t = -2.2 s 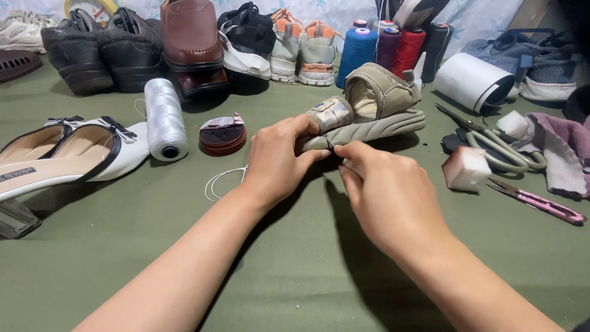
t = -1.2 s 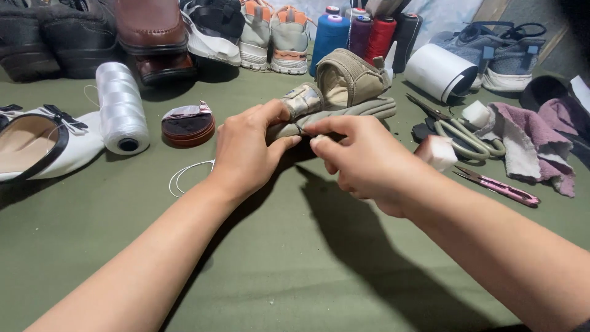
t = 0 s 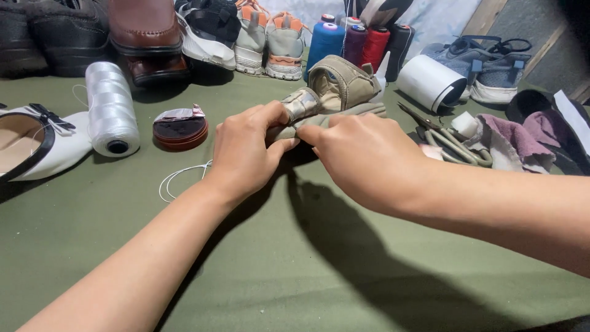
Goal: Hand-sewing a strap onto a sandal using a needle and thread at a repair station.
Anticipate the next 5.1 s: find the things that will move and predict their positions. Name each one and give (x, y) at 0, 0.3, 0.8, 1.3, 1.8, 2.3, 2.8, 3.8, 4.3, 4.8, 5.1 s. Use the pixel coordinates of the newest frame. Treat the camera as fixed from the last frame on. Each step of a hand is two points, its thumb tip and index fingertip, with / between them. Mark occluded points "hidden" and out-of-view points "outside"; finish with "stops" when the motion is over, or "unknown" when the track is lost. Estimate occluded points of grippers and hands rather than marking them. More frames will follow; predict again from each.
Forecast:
beige strap sandal: (327, 97) (328, 98) (328, 100) (328, 97) (333, 102) (362, 93) (330, 99) (316, 112) (310, 119) (347, 107) (323, 113)
wooden-handled sewing awl: (314, 139) (315, 138) (315, 137) (322, 137) (309, 140) (373, 141) (375, 153) (346, 175) (336, 180) stops
length of white thread: (179, 181) (179, 181) (179, 181) (179, 181) (179, 181) (179, 181) (179, 181) (197, 180) (218, 168) (345, 144) (315, 148)
left hand: (292, 144)/(280, 130) (291, 141)/(277, 126) (291, 144)/(280, 127) (292, 143)/(279, 128) (293, 143)/(283, 128) (350, 105)/(347, 100) (239, 127)/(234, 133) (203, 119)/(195, 132) (297, 78)/(289, 81) (337, 149)/(339, 134) (308, 154)/(309, 134)
right hand: (331, 149)/(316, 143) (319, 140)/(297, 130) (331, 154)/(311, 140) (314, 147)/(311, 141) (313, 141)/(303, 137) (379, 137)/(362, 117) (386, 146)/(368, 122) (354, 170)/(336, 149) (338, 180)/(322, 158) (332, 185)/(327, 161) (329, 186)/(322, 155)

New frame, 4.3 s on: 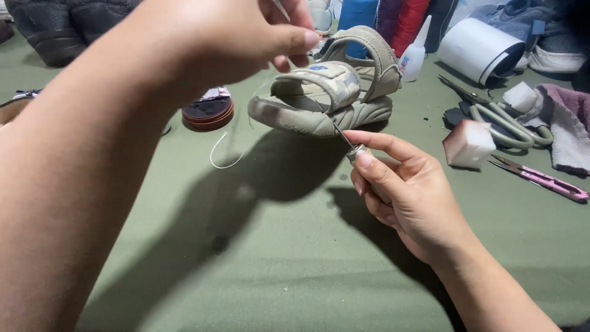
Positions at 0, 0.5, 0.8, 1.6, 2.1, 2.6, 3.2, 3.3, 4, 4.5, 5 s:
beige strap sandal: (332, 90) (373, 75) (346, 83) (345, 88) (345, 88) (341, 88) (338, 86) (337, 86) (333, 92) (339, 88) (354, 75)
wooden-handled sewing awl: (360, 157) (365, 152) (362, 154) (357, 159) (357, 159) (354, 160) (356, 159) (355, 159) (352, 161) (356, 161) (357, 140)
length of white thread: (235, 143) (366, 109) (332, 116) (304, 105) (293, 183) (298, 188) (331, 124) (331, 123) (310, 137) (303, 178) (302, 168)
left hand: (317, 45)/(309, 49) (359, 120)/(359, 100) (326, 126)/(327, 102) (326, 115)/(305, 98) (315, 106)/(305, 106) (317, 112)/(310, 117) (329, 139)/(314, 137) (320, 133)/(314, 135) (327, 147)/(310, 112) (328, 137)/(311, 125) (334, 96)/(315, 113)
right hand: (362, 157)/(346, 133) (355, 162)/(351, 137) (352, 163)/(345, 131) (344, 166)/(340, 139) (343, 167)/(338, 139) (341, 168)/(335, 141) (343, 167)/(339, 141) (341, 169)/(339, 142) (339, 171)/(335, 147) (345, 168)/(339, 145) (354, 141)/(343, 125)

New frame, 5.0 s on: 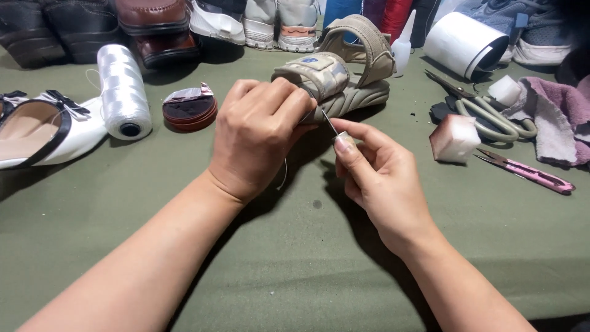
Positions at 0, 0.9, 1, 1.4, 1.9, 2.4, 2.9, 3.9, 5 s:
beige strap sandal: (336, 74) (337, 80) (338, 79) (338, 78) (340, 76) (346, 75) (344, 77) (347, 84) (350, 93)
wooden-handled sewing awl: (343, 140) (346, 158) (349, 161) (347, 154) (343, 151) (334, 144) (336, 150) (346, 156) (346, 160)
length of white thread: (284, 172) hidden hidden hidden (280, 184) (281, 179) (281, 181) (281, 185) (259, 111)
left hand: (317, 96)/(298, 113) (303, 103)/(306, 128) (306, 105)/(308, 130) (306, 101)/(308, 123) (296, 99)/(301, 116) (310, 123)/(299, 113) (311, 123)/(298, 115) (313, 132)/(299, 122) (282, 127)/(295, 129)
right hand: (340, 142)/(328, 124) (347, 160)/(340, 148) (351, 167)/(345, 152) (349, 159)/(342, 145) (345, 159)/(337, 145) (335, 161)/(329, 144) (336, 165)/(331, 149) (343, 159)/(332, 155) (347, 159)/(340, 155)

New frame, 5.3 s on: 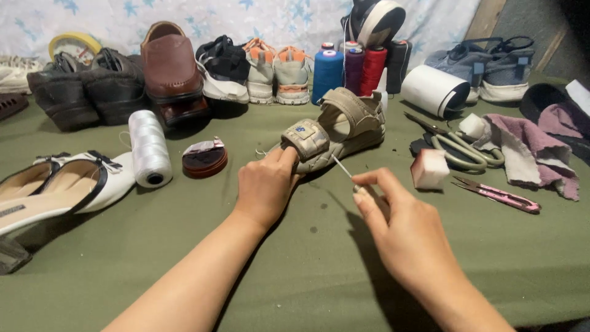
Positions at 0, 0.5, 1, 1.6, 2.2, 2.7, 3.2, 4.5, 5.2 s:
beige strap sandal: (332, 132) (328, 140) (323, 146) (327, 146) (327, 147) (322, 148) (322, 148) (322, 148) (320, 140)
wooden-handled sewing awl: (360, 190) (365, 198) (361, 199) (350, 194) (361, 215) (391, 188) (395, 196) stops
length of white thread: (330, 155) (320, 178) (318, 182) (316, 191) (334, 203) (336, 203) (333, 206) (301, 139) (317, 140)
left hand: (294, 175)/(286, 168) (305, 188)/(295, 166) (285, 166)/(279, 156) (287, 168)/(279, 168) (286, 165)/(276, 165) (285, 159)/(279, 159) (275, 129)/(270, 134) (297, 108)/(298, 90) (283, 81)/(285, 85)
right hand: (357, 203)/(353, 196) (363, 209)/(358, 193) (357, 209)/(352, 195) (355, 204)/(341, 190) (372, 224)/(350, 216) (390, 193)/(385, 180) (345, 205)/(352, 206) (360, 84)/(363, 81) (341, 92)/(356, 101)

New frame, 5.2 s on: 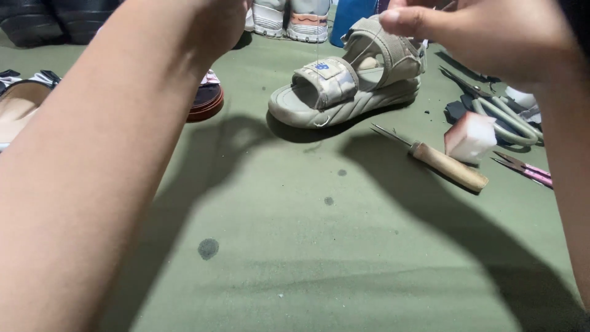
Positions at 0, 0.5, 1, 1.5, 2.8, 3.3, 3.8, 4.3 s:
beige strap sandal: (346, 81) (347, 90) (347, 90) (347, 90) (351, 86) (355, 90) (357, 89) (351, 88)
wooden-handled sewing awl: (437, 160) (437, 160) (437, 160) (437, 160) (437, 160) (437, 160) (434, 154) (425, 151)
length of white thread: (336, 83) (352, 102) (353, 169) (350, 182) (359, 210) (356, 171) (350, 194) (350, 194)
left hand: outside outside (247, 17)/(248, 19) (285, 102)/(278, 87) (311, 151)/(311, 131) (311, 148)/(312, 129) (308, 153)/(306, 110) (313, 155)/(309, 124)
right hand: (388, 11)/(403, 29) (404, 41)/(413, 43) (403, 235)/(415, 238) (365, 166)/(374, 181) (322, 138)/(334, 158) (378, 200)/(417, 232) (448, 171)/(444, 168) (422, 156)/(427, 143)

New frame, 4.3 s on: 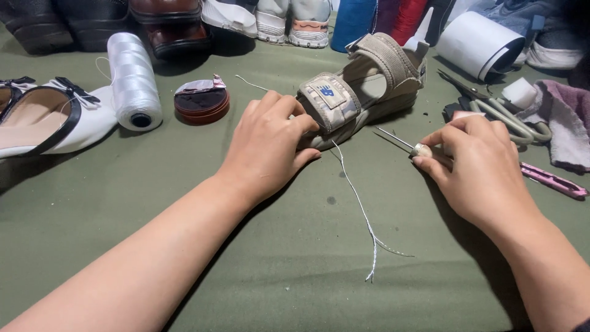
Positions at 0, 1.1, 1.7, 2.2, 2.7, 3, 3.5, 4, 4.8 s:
beige strap sandal: (353, 92) (357, 90) (357, 87) (344, 83) (346, 79) (348, 78) (349, 65) (350, 63) (348, 70)
wooden-handled sewing awl: (426, 153) (438, 124) (405, 113) (392, 83) (369, 105) (376, 104) (389, 129) (370, 113) (353, 131)
white and reddish wax block: (467, 118) (442, 89) (437, 95) stops
left hand: (316, 158)/(312, 128) (316, 154)/(314, 124) (318, 151)/(317, 122) (318, 134)/(324, 107) (317, 135)/(313, 113) (297, 136)/(310, 105) (313, 110)/(307, 96) (311, 104)/(306, 84) (310, 112)/(305, 90)
right hand: (423, 158)/(428, 145) (411, 124)/(427, 95) (375, 113)/(390, 87) (359, 79)/(395, 60) (339, 107)/(360, 81) (347, 93)/(358, 77) (396, 92)/(381, 87) (365, 115)/(364, 89) (346, 134)/(328, 115)

